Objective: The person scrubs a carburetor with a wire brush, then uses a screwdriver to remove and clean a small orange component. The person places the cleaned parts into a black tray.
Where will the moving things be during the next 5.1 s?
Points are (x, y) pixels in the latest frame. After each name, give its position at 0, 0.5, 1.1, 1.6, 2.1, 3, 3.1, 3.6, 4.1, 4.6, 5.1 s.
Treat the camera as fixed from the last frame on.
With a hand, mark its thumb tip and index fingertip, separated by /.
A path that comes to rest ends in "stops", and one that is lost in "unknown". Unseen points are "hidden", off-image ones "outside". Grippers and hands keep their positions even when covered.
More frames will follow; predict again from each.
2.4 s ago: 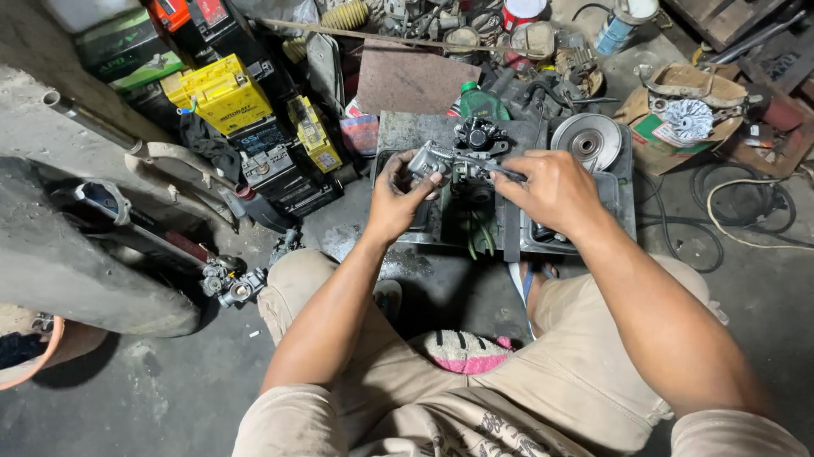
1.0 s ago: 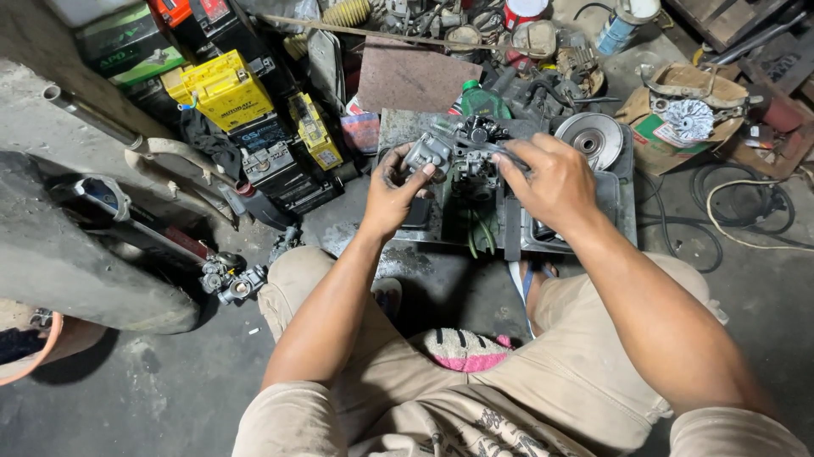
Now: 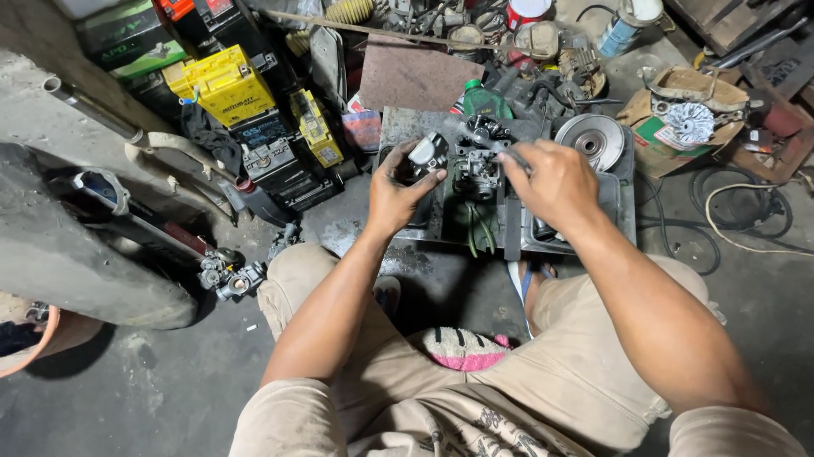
silver carburetor float bowl: (425, 156) (422, 155) (422, 154) (420, 156) (421, 158) (427, 172) (428, 173) (431, 174) (422, 171) (418, 171) (415, 166)
small wire brush: (499, 149) (484, 161) (481, 147) (477, 149) (477, 162) (466, 174) (466, 173) (468, 168) (474, 159) (467, 158) (474, 152)
left hand: (443, 173)/(421, 144) (439, 169)/(415, 153) (440, 168)/(410, 149) (438, 171)/(408, 146) (440, 172)/(410, 147) (450, 187)/(429, 159) (448, 190)/(430, 163) (448, 186)/(432, 158) (445, 185)/(426, 160) stops
right hand: (509, 162)/(514, 155) (496, 168)/(496, 163) (501, 162)/(502, 158) (500, 162)/(505, 156) (493, 169)/(497, 165) (488, 178)/(490, 172) (486, 176)/(488, 168) (490, 172)/(492, 163) (493, 170)/(499, 160) (491, 169)/(498, 160) (498, 163)/(505, 158)

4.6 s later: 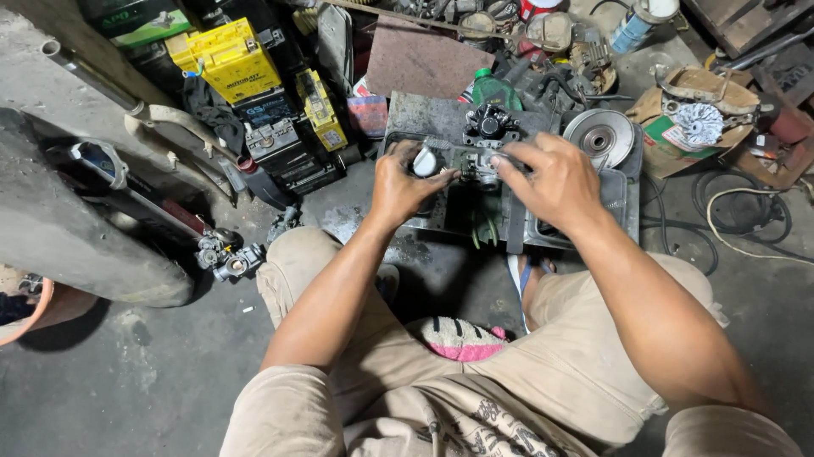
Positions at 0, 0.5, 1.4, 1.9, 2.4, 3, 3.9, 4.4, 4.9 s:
silver carburetor float bowl: (426, 163) (424, 157) (426, 152) (429, 151) (431, 151) (431, 157) (419, 149) stops
small wire brush: (478, 151) (485, 146) (476, 155) (493, 144) (496, 142) (479, 154) (482, 146) (490, 136) (479, 151)
left hand: (451, 176)/(429, 151) (452, 173)/(431, 152) (452, 165)/(429, 135) (453, 166)/(429, 135) (452, 165)/(427, 133) (454, 162)/(426, 137) (447, 159)/(418, 128) (443, 157)/(410, 128) (445, 157)/(409, 127)

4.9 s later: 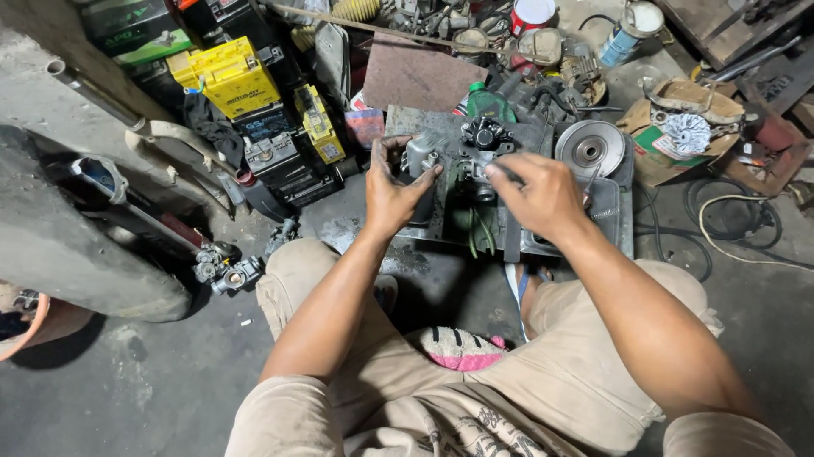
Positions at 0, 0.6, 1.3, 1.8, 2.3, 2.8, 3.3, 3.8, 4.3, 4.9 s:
left hand: (443, 167)/(408, 139) (442, 168)/(410, 120) (442, 169)/(408, 138) (449, 169)/(411, 137) (438, 165)/(398, 139) (441, 172)/(398, 150) (441, 168)/(399, 149) (425, 158)/(386, 147) (411, 147)/(399, 129) (399, 141)/(401, 129)

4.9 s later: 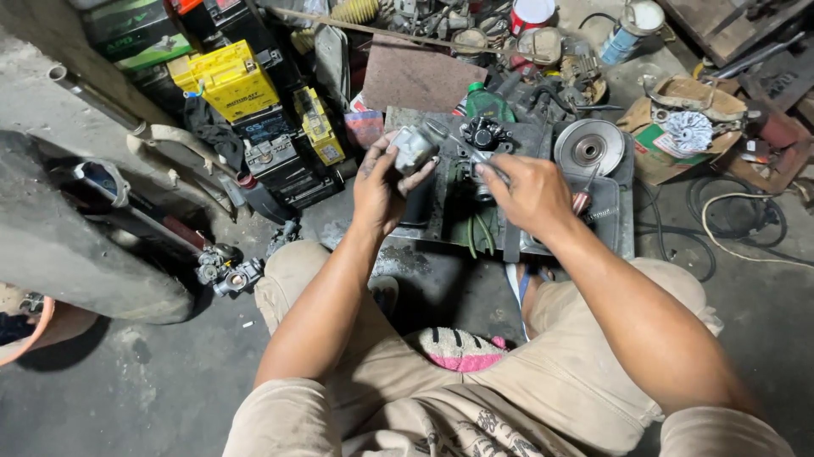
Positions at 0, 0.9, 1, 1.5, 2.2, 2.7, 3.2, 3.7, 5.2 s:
silver carburetor float bowl: (412, 149) (407, 157) (404, 156) (408, 159) (406, 159) (408, 159) (405, 160) (415, 170) (417, 166)
small wire brush: (468, 151) (471, 151) (473, 149) (462, 171) (461, 179) (461, 185) (473, 176) (490, 157) (489, 156)
left hand: (395, 142)/(397, 130) (377, 134)/(424, 154) (372, 135)/(424, 152) (378, 133)/(417, 157) (373, 136)/(411, 160) (375, 137)/(408, 158) (375, 134)/(414, 157) (408, 186)/(414, 153) (406, 150)/(405, 166)
right hand: (487, 173)/(490, 166) (491, 170)/(491, 166) (490, 168)/(490, 165) (479, 182)/(483, 177) (485, 190)/(482, 186) (481, 200)/(480, 193) (498, 190)/(495, 186) (513, 177)/(514, 169) (514, 177)/(511, 168)

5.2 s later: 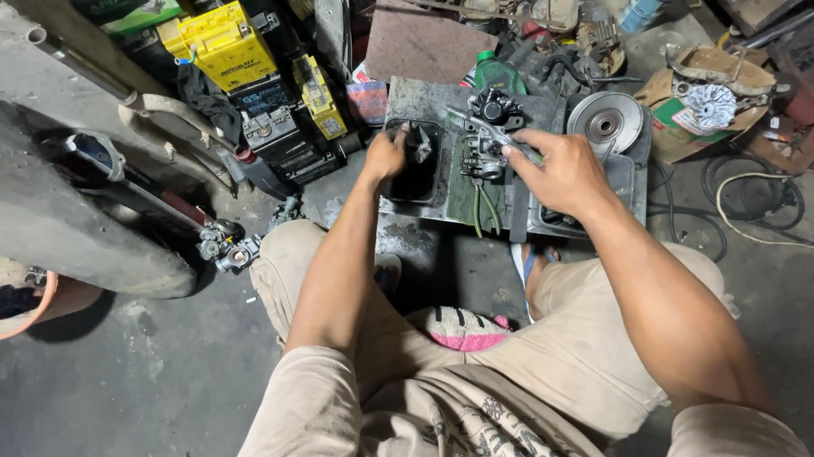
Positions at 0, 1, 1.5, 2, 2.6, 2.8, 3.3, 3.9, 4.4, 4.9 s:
silver carburetor float bowl: (418, 143) (421, 158) (422, 159) (419, 158) (421, 156) (423, 155) (425, 120) (434, 95) (439, 94) (443, 93)
small wire brush: (493, 133) (484, 121) (488, 118) (479, 145) (477, 150) (479, 142) (496, 129) (500, 114) (483, 113) (498, 106)
left hand: (407, 126)/(406, 143) (421, 162)/(427, 127) (424, 181)/(427, 145) (419, 170)/(407, 142) (425, 173)/(408, 136) (431, 173)/(422, 147) (416, 93)/(406, 88) (445, 79)/(437, 72) (420, 77)/(431, 65) (429, 81)/(446, 57)
right hand: (520, 156)/(517, 147) (507, 138)/(507, 138) (508, 127)/(514, 134) (502, 148)/(505, 154) (498, 159)/(504, 158) (505, 157)/(502, 147) (511, 141)/(506, 128) (517, 131)/(516, 116) (511, 140)/(497, 128) (537, 139)/(519, 112)

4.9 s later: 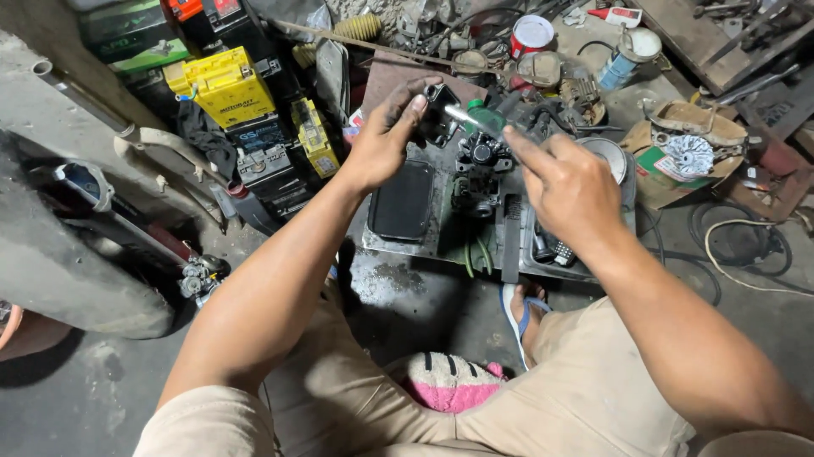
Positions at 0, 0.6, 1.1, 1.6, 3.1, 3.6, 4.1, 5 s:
small wire brush: (490, 128) (499, 122) (491, 137) (494, 135) (497, 140) (485, 153) (495, 133) (493, 134)
left hand: (422, 102)/(439, 82) (414, 93)/(429, 82) (418, 98)/(428, 80) (436, 102)/(446, 96) (399, 89)/(420, 82) (426, 104)/(442, 78) (413, 91)/(431, 68) (421, 96)/(431, 71)
right hand: (528, 160)/(510, 133) (532, 155)/(511, 136) (522, 174)/(506, 158) (530, 164)/(512, 148) (533, 174)/(527, 144) (513, 175)/(504, 154) (529, 165)/(517, 142) (528, 166)/(517, 141)

